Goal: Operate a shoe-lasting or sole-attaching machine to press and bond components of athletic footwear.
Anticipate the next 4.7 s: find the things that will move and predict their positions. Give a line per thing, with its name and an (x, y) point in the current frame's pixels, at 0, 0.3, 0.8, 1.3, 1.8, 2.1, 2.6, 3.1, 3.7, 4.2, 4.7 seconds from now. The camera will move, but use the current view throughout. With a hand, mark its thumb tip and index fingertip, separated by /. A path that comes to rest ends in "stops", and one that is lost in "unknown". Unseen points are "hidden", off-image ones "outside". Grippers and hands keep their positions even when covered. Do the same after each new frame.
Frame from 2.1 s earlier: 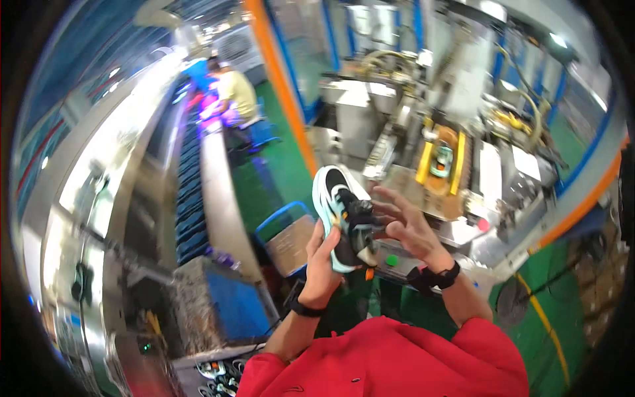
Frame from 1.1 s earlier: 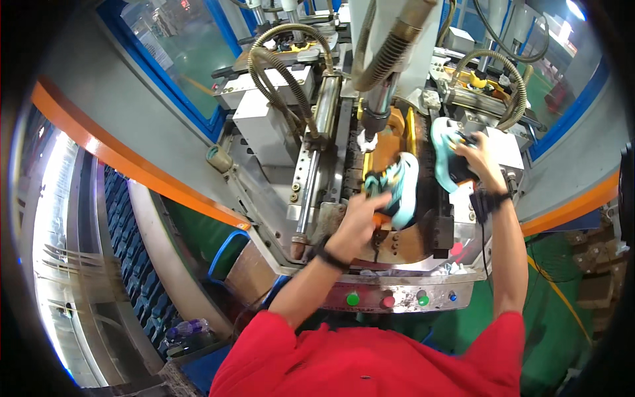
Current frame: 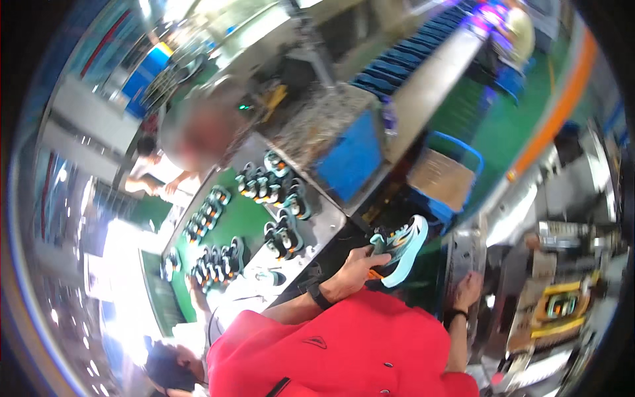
black and mint sneaker: (399, 250) (306, 235) (226, 182) (229, 177) (222, 179) stops
black and mint sneaker: hidden hidden hidden (184, 76) (213, 56) (201, 50) (307, 127) (520, 343) outside (558, 309) (562, 302)
black and mint sneaker: hidden hidden hidden hidden hidden hidden hidden (557, 345) (567, 301) (562, 268) (454, 237)
left hand: (387, 256)/(390, 256) (310, 242)/(313, 240) (230, 185)/(233, 187) (233, 179)/(228, 182) (238, 186)/(235, 189) (252, 178)/(263, 172) (294, 124)/(341, 140) (524, 309)/(528, 298) (555, 304)/(561, 289) (514, 262)/(516, 255) (438, 246)/(439, 247)
right hand: (468, 276)/(469, 272) (482, 230)/(487, 224) (228, 47)/(217, 43) (184, 79)/(172, 75) (216, 53)/(213, 45) (197, 34)/(201, 29) (351, 79)/(360, 61) (507, 348)/(522, 350) outside (564, 309)/(565, 317) (500, 286)/(502, 281)

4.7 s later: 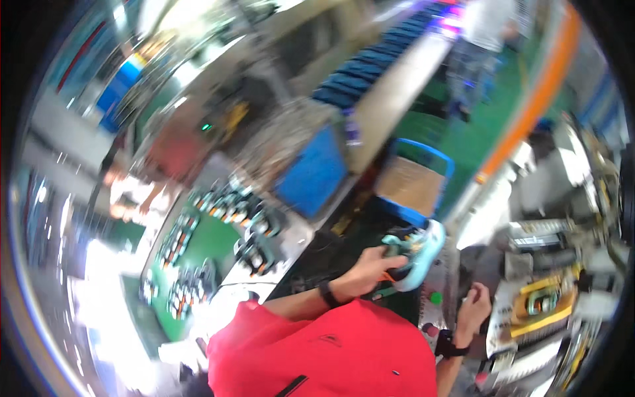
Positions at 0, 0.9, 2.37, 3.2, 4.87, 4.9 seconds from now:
black and mint sneaker: (414, 255) (205, 207) (203, 184) stops
black and mint sneaker: hidden hidden (218, 50) (498, 364) (545, 296) (545, 296)
black and mint sneaker: hidden hidden hidden (542, 351) (395, 283) (390, 288)
left hand: (404, 259)/(406, 259) (210, 207)/(214, 207) (207, 191)/(229, 163) (506, 333)/(512, 314) (383, 291)/(386, 283) (379, 293)/(381, 287)
right hand: (475, 290)/(477, 284) (269, 58)/(267, 50) (192, 5)/outside (483, 366)/(497, 364) (447, 284)/(449, 279) (442, 283)/(444, 278)

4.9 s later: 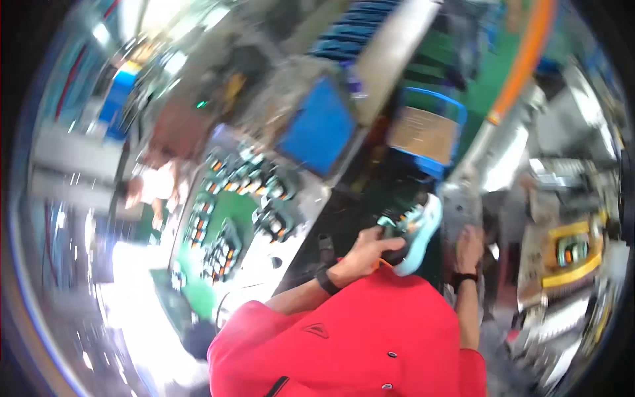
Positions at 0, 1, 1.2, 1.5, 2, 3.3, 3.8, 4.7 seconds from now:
black and mint sneaker: (412, 234) (256, 236) (259, 238) (267, 243) (275, 247) hidden hidden hidden
black and mint sneaker: hidden hidden hidden hidden hidden (309, 149) (536, 327) (569, 257)
black and mint sneaker: hidden hidden hidden hidden hidden (572, 272) (572, 272) (526, 228)
left hand: (401, 241)/(403, 235) (260, 235)/(261, 239) (264, 240)/(264, 243) (278, 250)/(266, 253) (288, 253)/(275, 258) (312, 129)/(364, 156) (550, 289)/(557, 262) (511, 221)/(514, 213)
right hand: (467, 233)/(468, 227) (404, 145)/(403, 139) (391, 145)/(390, 140) (379, 136)/(379, 133) (237, 41)/(236, 39) (402, 146)/(386, 103) (521, 333)/(532, 335) (574, 258)/(575, 267)

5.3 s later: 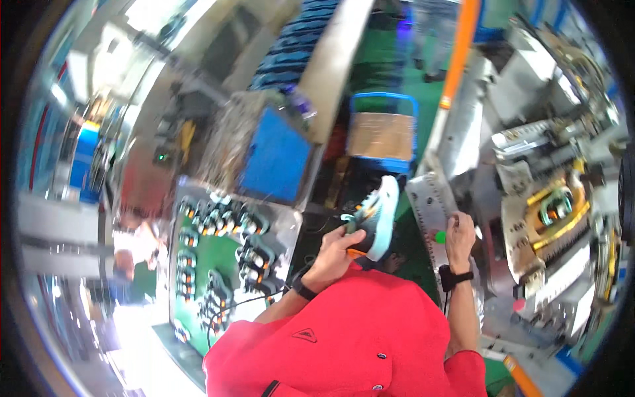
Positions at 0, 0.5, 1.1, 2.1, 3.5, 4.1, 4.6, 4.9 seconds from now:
black and mint sneaker: hidden hidden hidden hidden (568, 234) (554, 217) (481, 185) (406, 197)
black and mint sneaker: (372, 219) (277, 257) (220, 218) hidden hidden hidden hidden hidden
black and mint sneaker: hidden hidden hidden (113, 148) (530, 289) (561, 312) (549, 210) (557, 206)
left hand: (362, 235)/(368, 233) (278, 264)/(281, 262) (227, 212)/(222, 215) (238, 235)/(236, 236) (538, 250)/(538, 225) (550, 217)/(548, 214) (438, 199)/(442, 179) (381, 215)/(385, 203)
right hand: (454, 220)/(456, 214) (450, 199)/(451, 191) (196, 94)/(194, 92) (110, 156)/(111, 146) (521, 307)/(538, 303) (560, 325)/(567, 326) (558, 204)/(566, 208) (540, 206)/(546, 198)

